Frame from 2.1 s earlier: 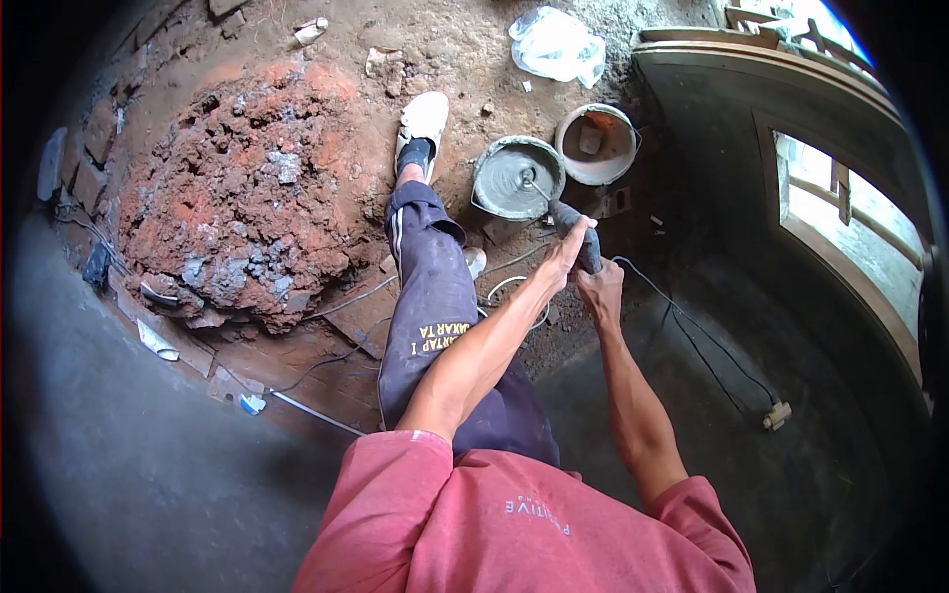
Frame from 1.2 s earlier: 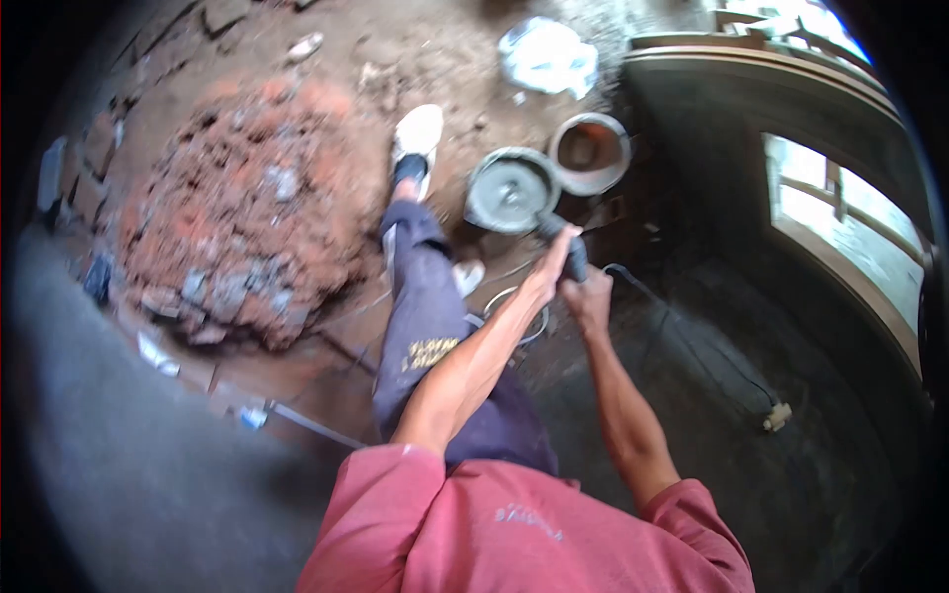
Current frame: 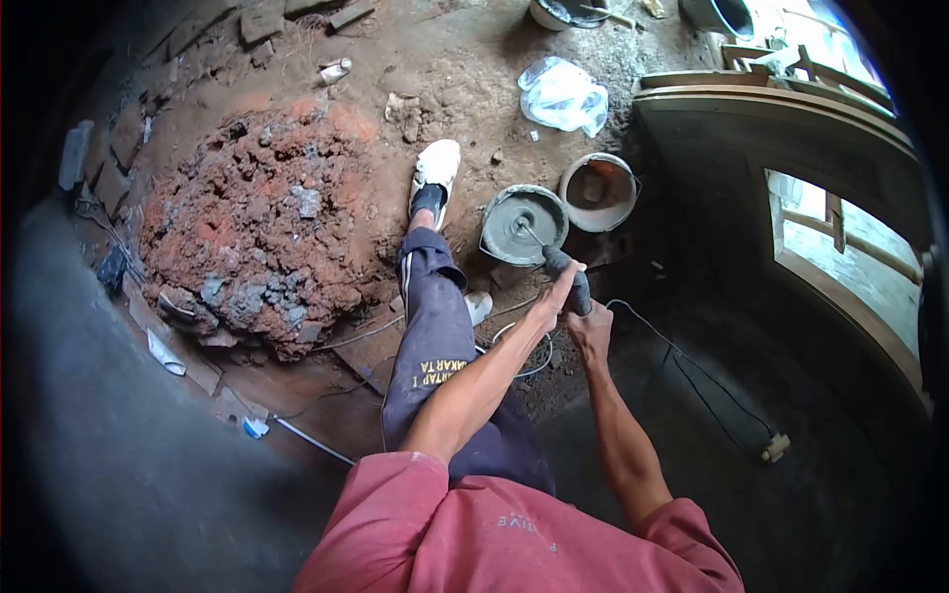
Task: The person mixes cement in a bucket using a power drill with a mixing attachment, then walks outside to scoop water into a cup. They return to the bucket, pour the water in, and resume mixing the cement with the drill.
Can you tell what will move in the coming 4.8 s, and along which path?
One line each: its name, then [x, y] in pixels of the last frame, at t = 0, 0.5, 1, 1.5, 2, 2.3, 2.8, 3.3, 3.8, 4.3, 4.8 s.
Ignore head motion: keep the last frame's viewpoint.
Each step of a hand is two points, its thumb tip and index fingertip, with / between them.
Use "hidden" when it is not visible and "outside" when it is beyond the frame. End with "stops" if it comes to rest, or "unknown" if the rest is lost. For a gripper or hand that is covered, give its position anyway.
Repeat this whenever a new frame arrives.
power drill with mixing attachment: [568, 276] [568, 275] [569, 275] [570, 274] [570, 275] [570, 275] [594, 302] [583, 295] [560, 285] [550, 283] [537, 290]
clear plastic cup: hidden hidden hidden hidden hidden hidden hidden hidden [790, 194] [762, 206] [596, 259]
left hand: [581, 261]/[580, 282] [578, 262]/[580, 282] [582, 263]/[580, 284] [582, 264]/[581, 284] [582, 262]/[581, 283] [581, 264]/[582, 284] [609, 300]/[606, 320] [587, 268]/[586, 285] [558, 269]/[561, 281] [545, 276]/[551, 284] [531, 281]/[540, 290]
right hand: [568, 305]/[574, 304] [568, 301]/[575, 304] [569, 300]/[576, 304] [571, 300]/[576, 305] [569, 300]/[575, 303] [570, 304]/[577, 306] [595, 334]/[597, 335] [580, 316]/[590, 311] [783, 194]/[800, 202] [762, 215]/[763, 219] [597, 274]/[599, 272]

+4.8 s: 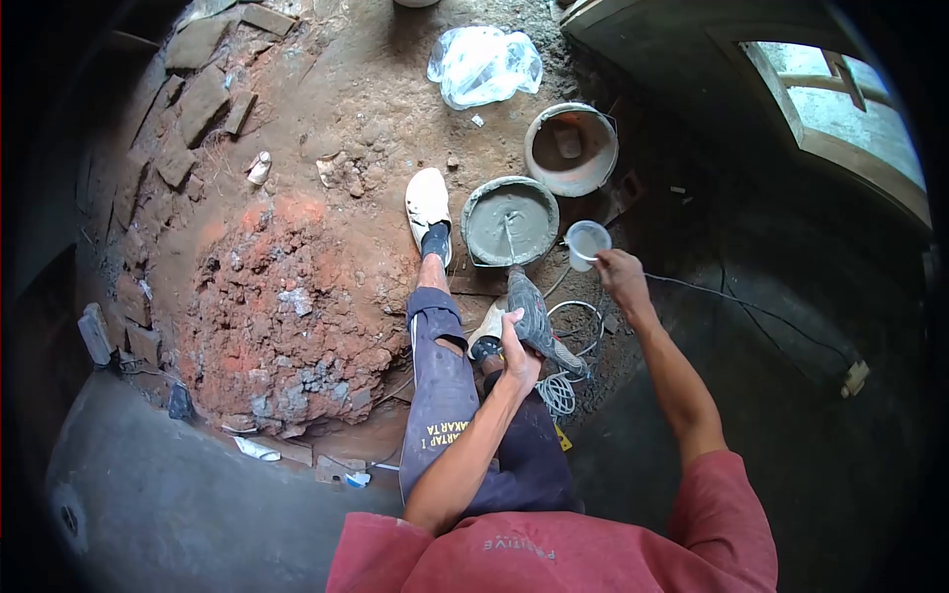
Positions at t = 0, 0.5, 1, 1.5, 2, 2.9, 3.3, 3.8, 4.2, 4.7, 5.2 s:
power drill with mixing attachment: [529, 311] [528, 311] [534, 307] [543, 297] [545, 288] [553, 304] [580, 319] [556, 283] [571, 301] [595, 332] [559, 297]
clear plastic cup: [587, 243] [556, 265] [578, 240] [764, 92] [779, 65] hidden hidden [790, 70] hidden hidden hidden
left hand: [516, 308]/[535, 306] [515, 309]/[533, 307] [518, 301]/[542, 300] [529, 287]/[548, 287] [532, 277]/[551, 281] [551, 286]/[565, 298] [581, 305]/[597, 324] [542, 251]/[561, 264] [565, 271]/[574, 286] [585, 309]/[607, 325] [548, 271]/[564, 284]
right hand: [596, 258]/[598, 253] [561, 265]/[567, 266] [588, 261]/[588, 253] [762, 107]/[764, 110] [780, 56]/[784, 65] [543, 334]/[570, 296] [584, 357]/[594, 338] [556, 313]/[567, 285] [573, 331]/[577, 302] [599, 366]/[605, 333] [560, 327]/[569, 298]

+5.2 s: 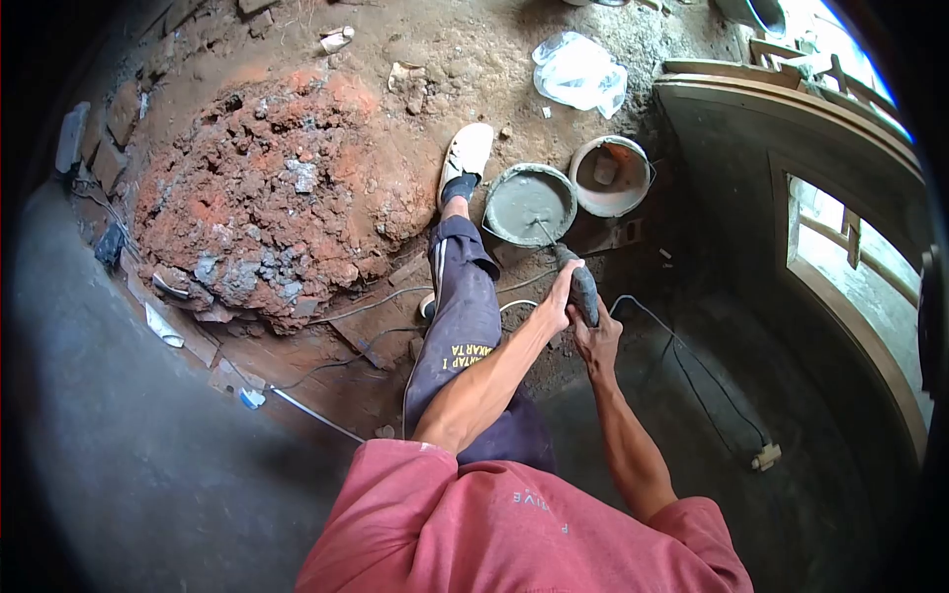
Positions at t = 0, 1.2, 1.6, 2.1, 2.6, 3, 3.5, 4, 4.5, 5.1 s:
power drill with mixing attachment: [578, 280] [585, 265] [567, 263] [575, 289] [570, 274] [572, 277] [570, 274] stops
left hand: [579, 255]/[584, 272] [588, 241]/[597, 261] [565, 234]/[571, 250] [578, 270]/[585, 287] [571, 251]/[577, 273] [582, 250]/[573, 271] [581, 255]/[575, 276] [578, 253]/[576, 276] [580, 253]/[576, 273] [580, 247]/[581, 267]
right hand: [571, 305]/[586, 285] [579, 296]/[596, 275] [559, 284]/[574, 270] [567, 316]/[580, 300] [561, 297]/[578, 304] [563, 292]/[570, 301] [563, 297]/[568, 305] [565, 298]/[571, 305] [565, 295]/[573, 299] [565, 290]/[573, 295]

